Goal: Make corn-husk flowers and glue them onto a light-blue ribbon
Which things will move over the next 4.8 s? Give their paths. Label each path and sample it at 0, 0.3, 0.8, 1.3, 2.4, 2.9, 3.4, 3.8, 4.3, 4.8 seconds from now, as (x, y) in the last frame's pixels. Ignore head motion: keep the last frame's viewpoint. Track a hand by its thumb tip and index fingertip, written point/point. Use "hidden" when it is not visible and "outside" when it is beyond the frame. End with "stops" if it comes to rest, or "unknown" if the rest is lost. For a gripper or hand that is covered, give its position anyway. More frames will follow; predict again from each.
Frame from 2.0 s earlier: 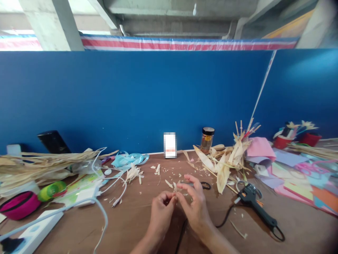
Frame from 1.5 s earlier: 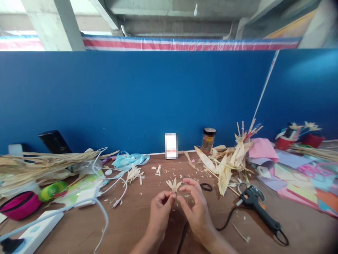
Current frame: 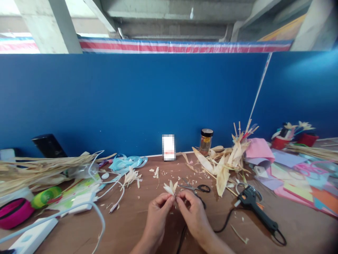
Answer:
black-handled scissors: (198, 190) (198, 190) (198, 190) (198, 190) (198, 190) (198, 190) (198, 190) (198, 190) (196, 191) (189, 176)
left hand: (175, 198)/(176, 200) (175, 198)/(175, 201) (175, 198)/(175, 200) (174, 198)/(174, 202) (175, 199)/(175, 203) (172, 196)/(171, 201) (170, 195)/(169, 197) (171, 196)/(169, 193) (172, 196)/(171, 196) (171, 197)/(171, 197)
right hand: (178, 197)/(176, 202) (178, 197)/(176, 203) (178, 197)/(176, 202) (177, 197)/(175, 203) (177, 202)/(173, 205) (165, 231)/(157, 225) (236, 224)/(227, 234) (324, 180)/(301, 174) (200, 199)/(199, 193) (193, 179)/(191, 178)

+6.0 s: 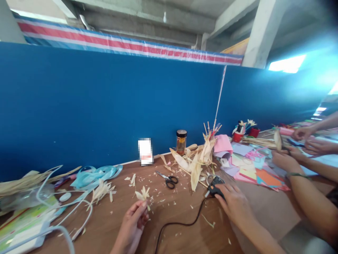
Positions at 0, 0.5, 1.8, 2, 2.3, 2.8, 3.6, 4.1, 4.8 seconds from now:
small corn-husk flower: (144, 195) (118, 190) (136, 192) stops
black hot glue gun: (216, 188) (217, 189) (217, 189) (217, 189) (217, 189) (217, 189) (195, 182) (194, 186) (159, 201)
narrow corn-husk petal: hidden (145, 194) (181, 198) (181, 197) (177, 196) stops
left hand: (147, 203)/(146, 205) (124, 196)/(124, 193) (140, 200)/(140, 199) (141, 200)/(141, 200) (141, 201)/(141, 201) (143, 202)/(142, 202) (142, 199)/(143, 200) stops
right hand: (219, 193)/(216, 187) (155, 198)/(155, 196) (184, 191)/(180, 197) (182, 188)/(177, 193) (206, 191)/(200, 187) (224, 199)/(222, 194) (199, 187)/(195, 189) (203, 188)/(189, 195) (164, 206)/(157, 208)

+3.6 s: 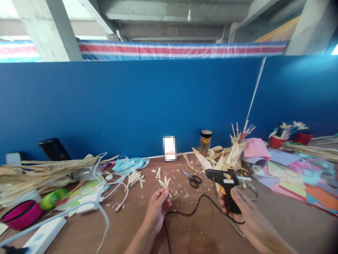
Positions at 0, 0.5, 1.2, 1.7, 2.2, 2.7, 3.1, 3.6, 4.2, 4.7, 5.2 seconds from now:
black hot glue gun: (226, 183) (230, 184) (188, 194) stops
right hand: (229, 189)/(223, 191) (237, 190)/(220, 194) (190, 200)/(183, 202) (191, 202)/(184, 206) (191, 202)/(187, 216) (192, 202)/(189, 217) (191, 202)/(190, 219) (191, 203)/(190, 219) (191, 204)/(191, 221) (191, 202)/(191, 219) (193, 201)/(192, 218)

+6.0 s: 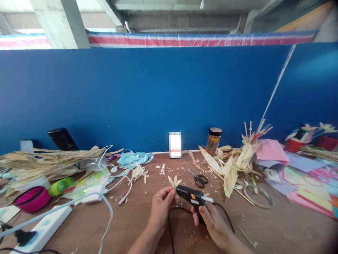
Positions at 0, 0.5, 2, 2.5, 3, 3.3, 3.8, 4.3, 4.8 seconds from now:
black hot glue gun: (194, 197) (200, 190) (193, 189) stops
right hand: (198, 204)/(195, 218) (209, 193)/(194, 203) (199, 188)/(192, 203) (199, 190)/(194, 206) stops

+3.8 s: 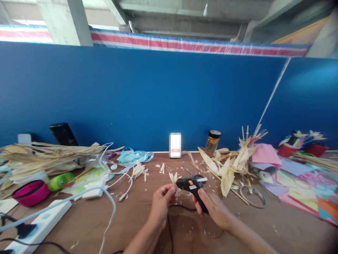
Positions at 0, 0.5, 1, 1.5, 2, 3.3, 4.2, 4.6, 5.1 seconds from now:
small corn-husk flower: (174, 179) (173, 178) (173, 178) (173, 179) (173, 179) (175, 180) (176, 182) (180, 184) (180, 184)
black hot glue gun: (193, 186) (193, 186) (192, 187) (208, 180) (278, 202) (261, 206) stops
narrow corn-husk petal: (204, 194) (204, 194) (204, 194) (204, 194) (204, 194) (202, 194) (185, 191) (185, 189) (191, 188)
right hand: (198, 188)/(194, 205) (198, 188)/(193, 204) (198, 188)/(193, 205) (216, 185)/(206, 193) (286, 218)/(283, 205) (208, 190)/(203, 190) (186, 193)/(184, 195) (186, 189)/(186, 190) (186, 188)/(188, 191)

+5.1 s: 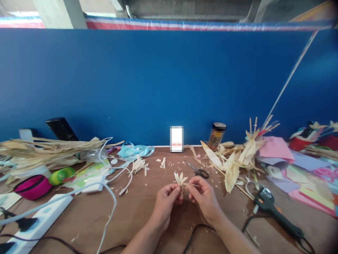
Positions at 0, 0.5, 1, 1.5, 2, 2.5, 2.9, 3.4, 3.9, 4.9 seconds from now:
narrow corn-husk petal: (192, 185) (188, 185) (185, 187) (186, 188) (185, 186) (187, 184) (186, 184) (189, 184) (190, 184) (191, 187)
right hand: (187, 185)/(189, 187) (186, 190)/(188, 185) (187, 187)/(187, 186) (187, 192)/(189, 181) (182, 188)/(185, 192) (185, 187)/(185, 190) (186, 187)/(185, 191) (185, 188)/(185, 191) (186, 187)/(187, 190) (187, 189)/(186, 192)

